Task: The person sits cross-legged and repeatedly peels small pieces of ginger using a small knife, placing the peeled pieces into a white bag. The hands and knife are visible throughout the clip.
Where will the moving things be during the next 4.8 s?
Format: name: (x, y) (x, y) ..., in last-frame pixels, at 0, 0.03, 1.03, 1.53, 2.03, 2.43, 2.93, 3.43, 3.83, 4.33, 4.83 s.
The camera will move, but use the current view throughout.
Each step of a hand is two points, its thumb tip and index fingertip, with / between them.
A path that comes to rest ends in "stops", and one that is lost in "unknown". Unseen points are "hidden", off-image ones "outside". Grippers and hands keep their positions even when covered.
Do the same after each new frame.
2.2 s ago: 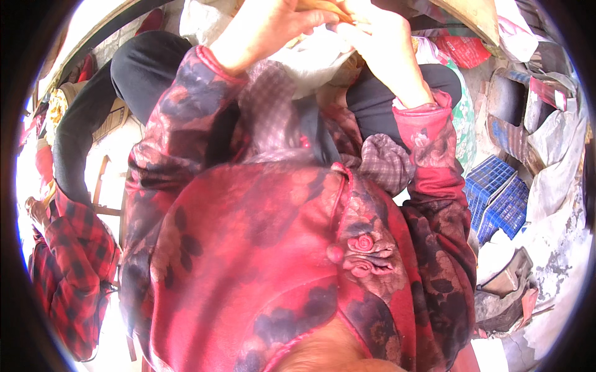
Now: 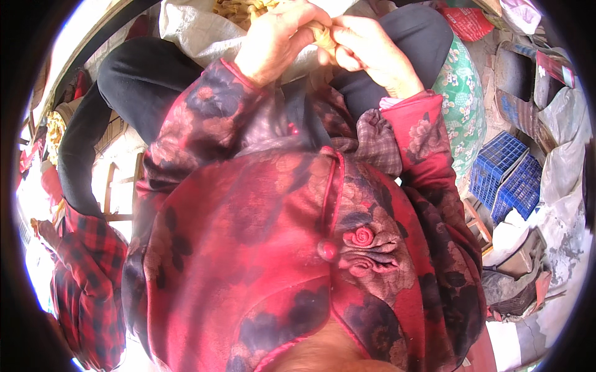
long pale yellow strip: (323, 38) (322, 37) (322, 28) (321, 38) (330, 45) (320, 49) (319, 46) (318, 33) hidden outside outside
left hand: (312, 32)/(327, 22) (310, 31)/(324, 21) (309, 28)/(311, 16) (311, 38)/(309, 29) (321, 36)/(319, 40) (266, 26)/(275, 39) (314, 46)/(318, 36) (284, 17)/(284, 15) unknown
right hand: (334, 29)/(321, 39) (334, 28)/(320, 35) (333, 31)/(323, 23) (328, 28)/(314, 22) (332, 38)/(321, 37) (352, 53)/(340, 51) (322, 62)/(316, 52) (344, 39)/(336, 31) unknown

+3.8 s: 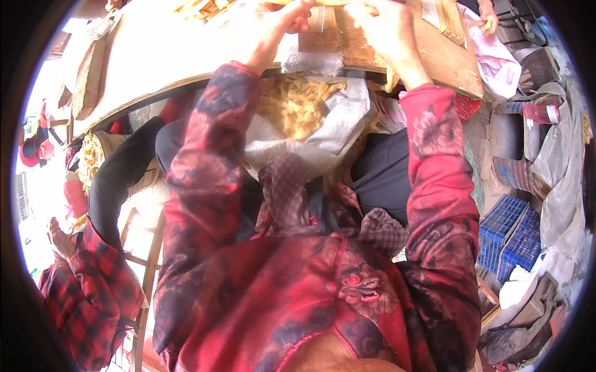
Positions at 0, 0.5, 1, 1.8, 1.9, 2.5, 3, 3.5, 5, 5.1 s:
long pale yellow strip: (337, 4) (347, 77) (358, 127) (345, 158) (343, 156) (345, 148) (338, 147) (340, 162) (363, 142) (359, 142)
left hand: (309, 4)/(310, 7) (314, 101)/(313, 101) (349, 127)/(364, 131) (338, 151)/(356, 142) (335, 149)/(346, 140) (337, 149)/(335, 137) (313, 128)/(305, 144) (336, 155)/(340, 154) (359, 148)/(362, 149) (350, 149)/(355, 146)
right hand: (353, 8)/(355, 10) (344, 85)/(340, 79) (358, 149)/(350, 147) (356, 152)/(343, 157) (348, 151)/(343, 149) (354, 144)/(343, 136) (351, 160)/(346, 157) (348, 172)/(344, 165) (363, 136)/(361, 132) (361, 136)/(358, 133)

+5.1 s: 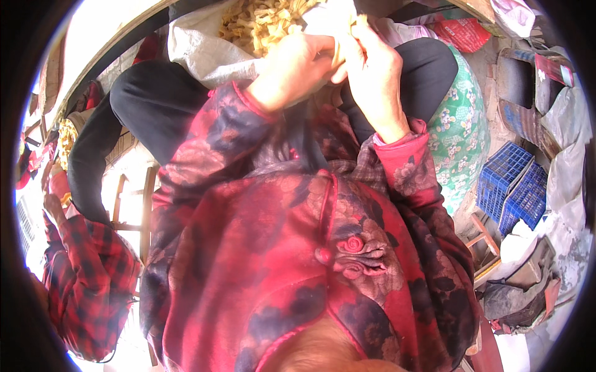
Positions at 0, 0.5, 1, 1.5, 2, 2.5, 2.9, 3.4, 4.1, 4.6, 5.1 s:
long pale yellow strip: (343, 46) (321, 57) (319, 54) (311, 58) (298, 53) (306, 52) outside outside (341, 7) (310, 40) (319, 46)
left hand: (332, 56)/(338, 53) (304, 50)/(318, 40) (310, 56)/(310, 41) (306, 58)/(301, 47) (263, 40)/(257, 63) (292, 46)/(298, 45) outside outside (323, 43)/(332, 41) (300, 37)/(309, 25) (305, 47)/(309, 27)
right hand: (343, 36)/(340, 35) (323, 53)/(320, 49) (333, 54)/(320, 46) (323, 57)/(308, 51) (317, 69)/(311, 60) (316, 64)/(313, 54) outside outside (339, 14)/(333, 10) (311, 38)/(309, 42) (320, 43)/(309, 36)

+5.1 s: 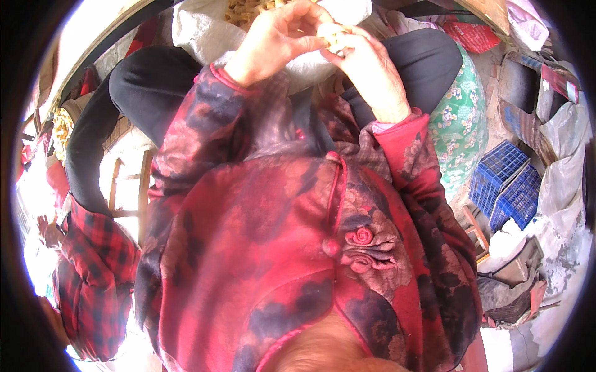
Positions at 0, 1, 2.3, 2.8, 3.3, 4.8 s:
long pale yellow strip: (335, 42) (324, 46) outside outside (410, 28) (345, 54)
left hand: (321, 42)/(326, 21) (272, 21)/(279, 42) outside outside (319, 4)/(327, 18) (322, 40)/(324, 26)
right hand: (338, 39)/(325, 30) (347, 62)/(341, 51) outside unknown

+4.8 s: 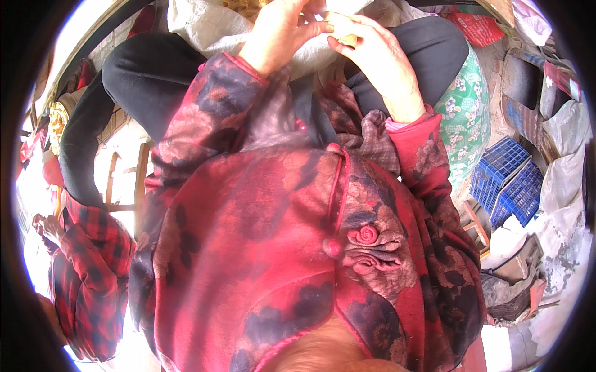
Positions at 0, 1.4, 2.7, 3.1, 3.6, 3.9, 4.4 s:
long pale yellow strip: (346, 38) (332, 44) outside (355, 25) (332, 37) (327, 11) (331, 14)
left hand: (322, 24)/(324, 10) (322, 35)/(327, 33) outside (350, 31)/(355, 41) (318, 29)/(336, 19) (318, 15)/(318, 10) (319, 22)/(324, 10)
right hand: (344, 33)/(338, 22) (346, 56)/(340, 48) outside (364, 3)/(354, 4) (344, 28)/(329, 38) (329, 19)/(329, 10) (335, 21)/(332, 11)

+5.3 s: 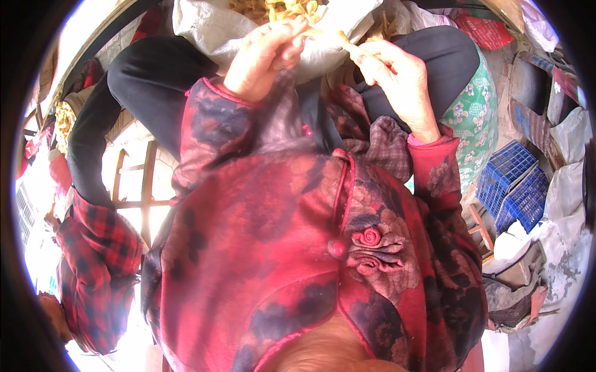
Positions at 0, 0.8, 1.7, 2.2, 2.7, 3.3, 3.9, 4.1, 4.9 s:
long pale yellow strip: (335, 39) (341, 14) outside (355, 17) (336, 28) (337, 31) (342, 42) (341, 52) outside
left hand: (293, 22)/(298, 38) outside/(293, 8) (311, 29)/(318, 32) (327, 29)/(342, 20) (324, 25)/(334, 15) (324, 28)/(328, 14) (295, 28)/(301, 42) (323, 38)/(338, 35) outside
right hand: (360, 59)/(352, 48) (367, 29)/(361, 24) (321, 3)/(314, 5) (351, 26)/(348, 29) (336, 34)/(336, 19) (354, 31)/(337, 24) (370, 64)/(361, 55) (357, 66)/(348, 52) outside

